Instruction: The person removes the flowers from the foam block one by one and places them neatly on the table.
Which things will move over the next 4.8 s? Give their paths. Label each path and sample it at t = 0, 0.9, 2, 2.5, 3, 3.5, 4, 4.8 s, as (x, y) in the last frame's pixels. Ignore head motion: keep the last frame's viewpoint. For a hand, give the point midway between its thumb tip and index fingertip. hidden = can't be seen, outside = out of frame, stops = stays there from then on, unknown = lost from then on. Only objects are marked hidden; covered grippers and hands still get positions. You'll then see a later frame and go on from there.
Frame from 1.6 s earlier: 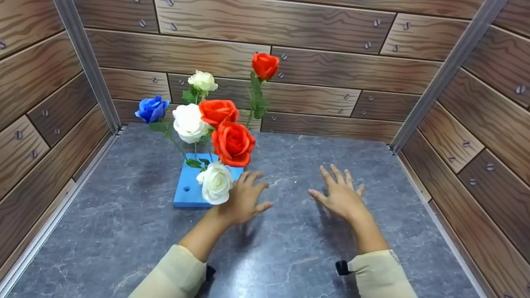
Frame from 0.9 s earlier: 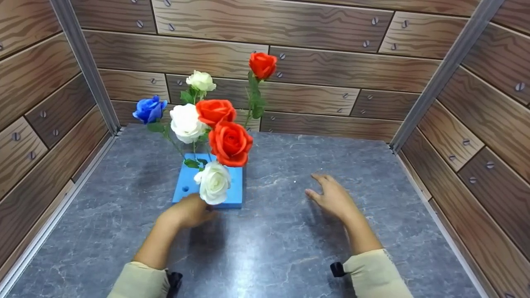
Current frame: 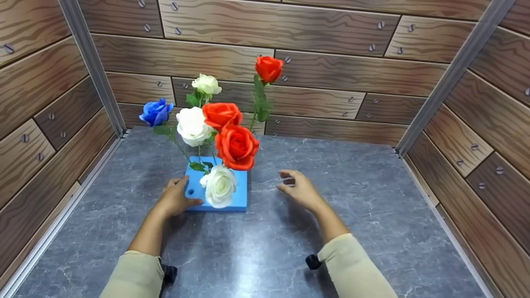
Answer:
red rose with stem: (268, 70) (268, 70) (268, 70) (267, 70) (262, 79) (268, 76) (262, 68) (273, 50)
right hand: (286, 182) (260, 176) (248, 172) (252, 173) (254, 173) (255, 172) (253, 170) (261, 162)

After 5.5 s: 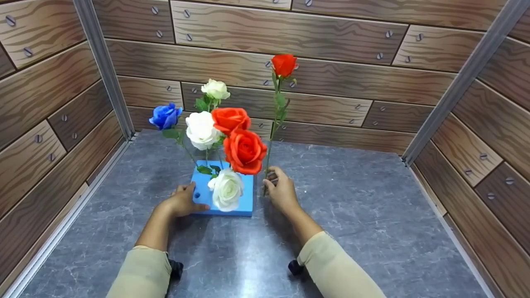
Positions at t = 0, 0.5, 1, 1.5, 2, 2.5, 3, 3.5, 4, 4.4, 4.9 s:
red rose with stem: (283, 66) (284, 70) (290, 74) (292, 83) (290, 91) (284, 104) (273, 116) (269, 129) (267, 144) stops
right hand: (272, 179) (275, 185) (278, 190) (280, 195) (280, 199) (280, 205) (278, 212) (278, 218) (278, 222) (277, 224) (274, 226)

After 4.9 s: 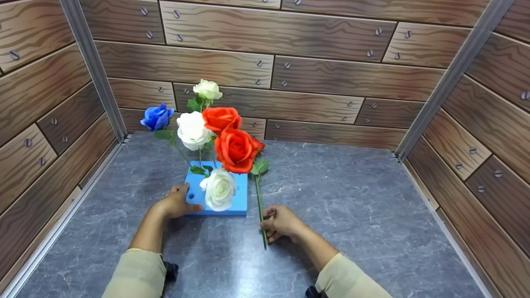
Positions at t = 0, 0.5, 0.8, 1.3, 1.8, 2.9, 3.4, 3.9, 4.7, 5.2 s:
red rose with stem: (236, 151) (236, 151) (236, 151) (236, 151) (236, 151) (236, 151) (240, 147) (254, 139) (275, 133) (285, 124)
right hand: (269, 224) (267, 225) (267, 225) (260, 213) (248, 202) (239, 198) (240, 196) (239, 194) (242, 192) (246, 189)

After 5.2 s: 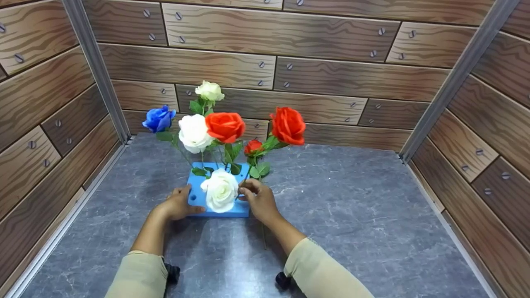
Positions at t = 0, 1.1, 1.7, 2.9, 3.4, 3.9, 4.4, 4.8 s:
red rose with stem: (287, 126) (289, 106) (288, 106) (289, 108) (289, 113) (285, 120) (279, 128) (276, 135)
right hand: (248, 191) (261, 191) (269, 196) (283, 202) (287, 205) (288, 209) (289, 212) (289, 214)

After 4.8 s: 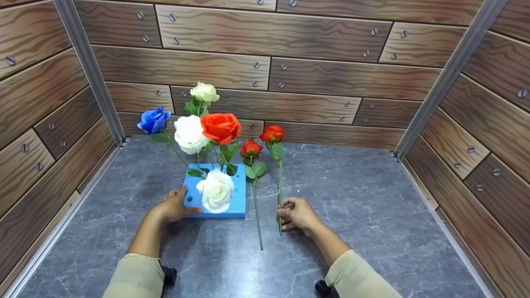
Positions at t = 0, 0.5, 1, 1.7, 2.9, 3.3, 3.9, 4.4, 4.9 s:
red rose with stem: (272, 135) (269, 145) (267, 149) (270, 150) stops
right hand: (285, 214) (285, 215) (283, 214) (283, 216) (280, 210) (271, 205) (248, 203) (235, 201) (230, 198)

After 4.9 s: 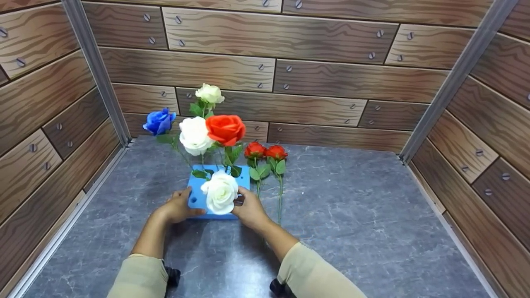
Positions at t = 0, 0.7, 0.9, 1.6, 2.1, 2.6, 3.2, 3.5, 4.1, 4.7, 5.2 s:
red rose with stem: (226, 130) (226, 130) (227, 131) (208, 154) (223, 144) (239, 134) (259, 121) (277, 116) (264, 101) (271, 101) (270, 103)
right hand: (234, 200) (232, 204) (232, 205) (231, 206) (233, 206) (234, 205) (236, 197) (238, 193) (244, 193) (252, 193) (257, 195)

